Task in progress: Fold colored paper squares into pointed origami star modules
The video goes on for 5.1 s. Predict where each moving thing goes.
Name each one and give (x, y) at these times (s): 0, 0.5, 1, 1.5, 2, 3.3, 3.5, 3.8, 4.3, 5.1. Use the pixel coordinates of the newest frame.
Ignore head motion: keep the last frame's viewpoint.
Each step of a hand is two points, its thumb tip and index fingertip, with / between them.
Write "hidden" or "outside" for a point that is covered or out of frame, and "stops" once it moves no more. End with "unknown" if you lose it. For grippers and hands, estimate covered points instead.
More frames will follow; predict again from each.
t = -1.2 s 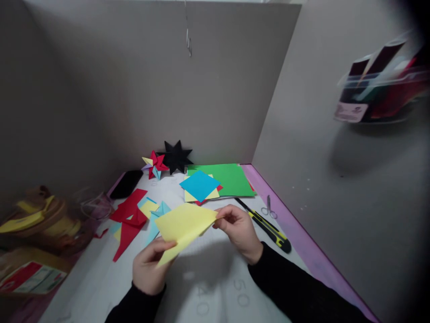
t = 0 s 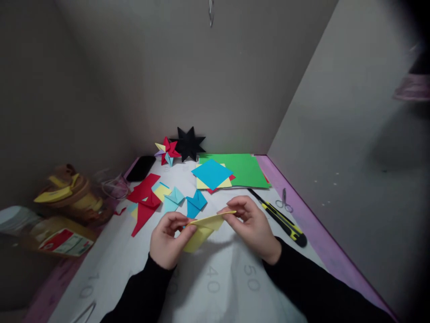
pale yellow paper sheet: (204, 229) (207, 229) (209, 233) (207, 234) (206, 235) (213, 233) (210, 237) (206, 241) (201, 232) (198, 228)
left hand: (195, 225)/(186, 221) (195, 229)/(192, 230) (197, 231)/(190, 235) (194, 230)/(186, 233) (194, 230)/(187, 233) (202, 232)/(193, 238) (200, 230)/(190, 237) (200, 227)/(190, 224) (199, 226)/(194, 226) (191, 222)/(185, 222)
right hand: (226, 215)/(229, 206) (229, 217)/(231, 211) (227, 221)/(230, 210) (224, 219)/(228, 209) (223, 219)/(227, 207) (206, 235)/(218, 204) (211, 228)/(221, 202) (212, 226)/(222, 205) (215, 220)/(219, 212) (205, 231)/(215, 240)

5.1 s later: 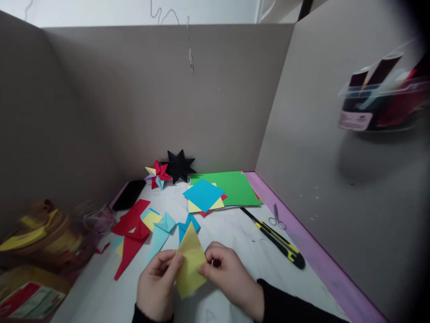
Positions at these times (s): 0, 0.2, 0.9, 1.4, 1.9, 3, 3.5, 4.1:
pale yellow paper sheet: (191, 262) (187, 259) (205, 276) (206, 282) (208, 287) (172, 253) (194, 236) (179, 252)
left hand: (182, 255)/(176, 255) (177, 252)/(172, 252) (200, 268)/(195, 269) (201, 271)/(197, 275) (201, 271)/(196, 274) (159, 246)/(160, 246) (202, 274)/(200, 256) (209, 282)/(203, 250)
right hand: (199, 265)/(210, 274) (197, 269)/(209, 279) (199, 263)/(204, 258) (215, 238)/(218, 241) (214, 239)/(218, 244) (205, 259)/(206, 254) (226, 260)/(223, 260) (210, 274)/(210, 263)

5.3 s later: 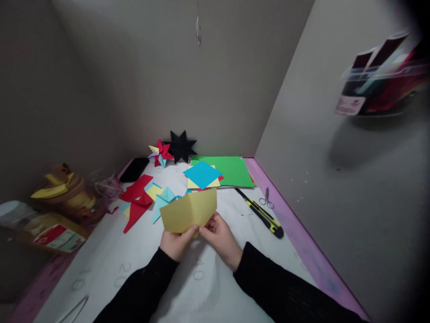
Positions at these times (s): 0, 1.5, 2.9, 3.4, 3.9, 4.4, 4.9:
pale yellow paper sheet: (190, 211) (201, 229) (189, 230) stops
left hand: (196, 225)/(194, 218) (201, 262)/(208, 256) (196, 249)/(202, 242) (199, 251)/(207, 239) (195, 251)/(204, 236) stops
right hand: (200, 227)/(202, 215) (218, 239)/(212, 240) (198, 225)/(197, 225) (197, 220)/(198, 220) (195, 221)/(197, 220) (194, 221)/(196, 220) (196, 217)/(195, 218)

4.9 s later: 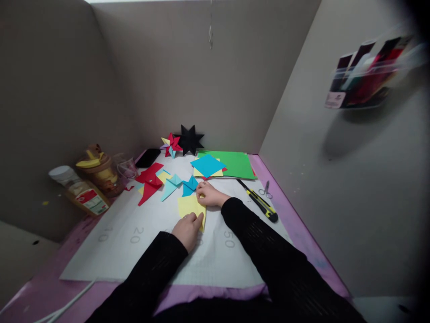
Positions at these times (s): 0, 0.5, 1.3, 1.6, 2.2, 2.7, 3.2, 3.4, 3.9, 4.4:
left hand: (195, 226)/(202, 215) (195, 227)/(202, 214) (195, 227)/(202, 215) (195, 229)/(202, 216) (198, 222)/(202, 218) (201, 221)/(199, 224) (203, 220)/(200, 223) (202, 220)/(201, 220) stops
right hand: (199, 200)/(198, 200) (199, 200)/(198, 200) (199, 200)/(198, 200) (199, 200)/(198, 200) (200, 199)/(195, 196) (210, 220)/(202, 223) (211, 224)/(203, 224) (213, 224)/(203, 225) (216, 232)/(201, 228) (214, 230)/(200, 227)

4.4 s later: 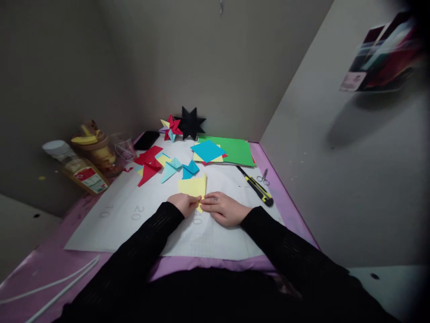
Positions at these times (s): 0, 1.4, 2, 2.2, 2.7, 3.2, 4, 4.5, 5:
left hand: (198, 203)/(201, 200) (198, 202)/(201, 193) (196, 196)/(200, 192) (196, 196)/(200, 192) (198, 200)/(199, 193) (197, 201)/(200, 192) (195, 201)/(199, 204) (191, 204)/(198, 207) (193, 214)/(201, 217)
right hand: (212, 211)/(199, 208) (199, 184)/(198, 185) (210, 195)/(200, 194) (207, 201)/(200, 202) (212, 208)/(203, 213) (214, 187)/(203, 184) (209, 195)/(198, 184) (214, 196)/(211, 201) (212, 196)/(208, 199)

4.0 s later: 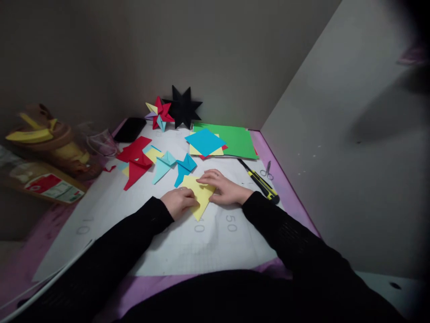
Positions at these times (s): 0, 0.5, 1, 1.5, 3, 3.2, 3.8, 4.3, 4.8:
left hand: (194, 204)/(198, 206) (190, 208)/(198, 211) (194, 221)/(202, 222) (199, 221)/(203, 220) (199, 209)/(203, 199) (198, 209)/(203, 199) (195, 206)/(202, 198) stops
right hand: (211, 196)/(197, 184) (216, 197)/(213, 203) (214, 198)/(210, 201) (206, 192)/(207, 194) (206, 182)/(200, 182) (206, 182)/(199, 182) (206, 181)/(198, 182) (218, 209)/(204, 207) (217, 213)/(202, 210)

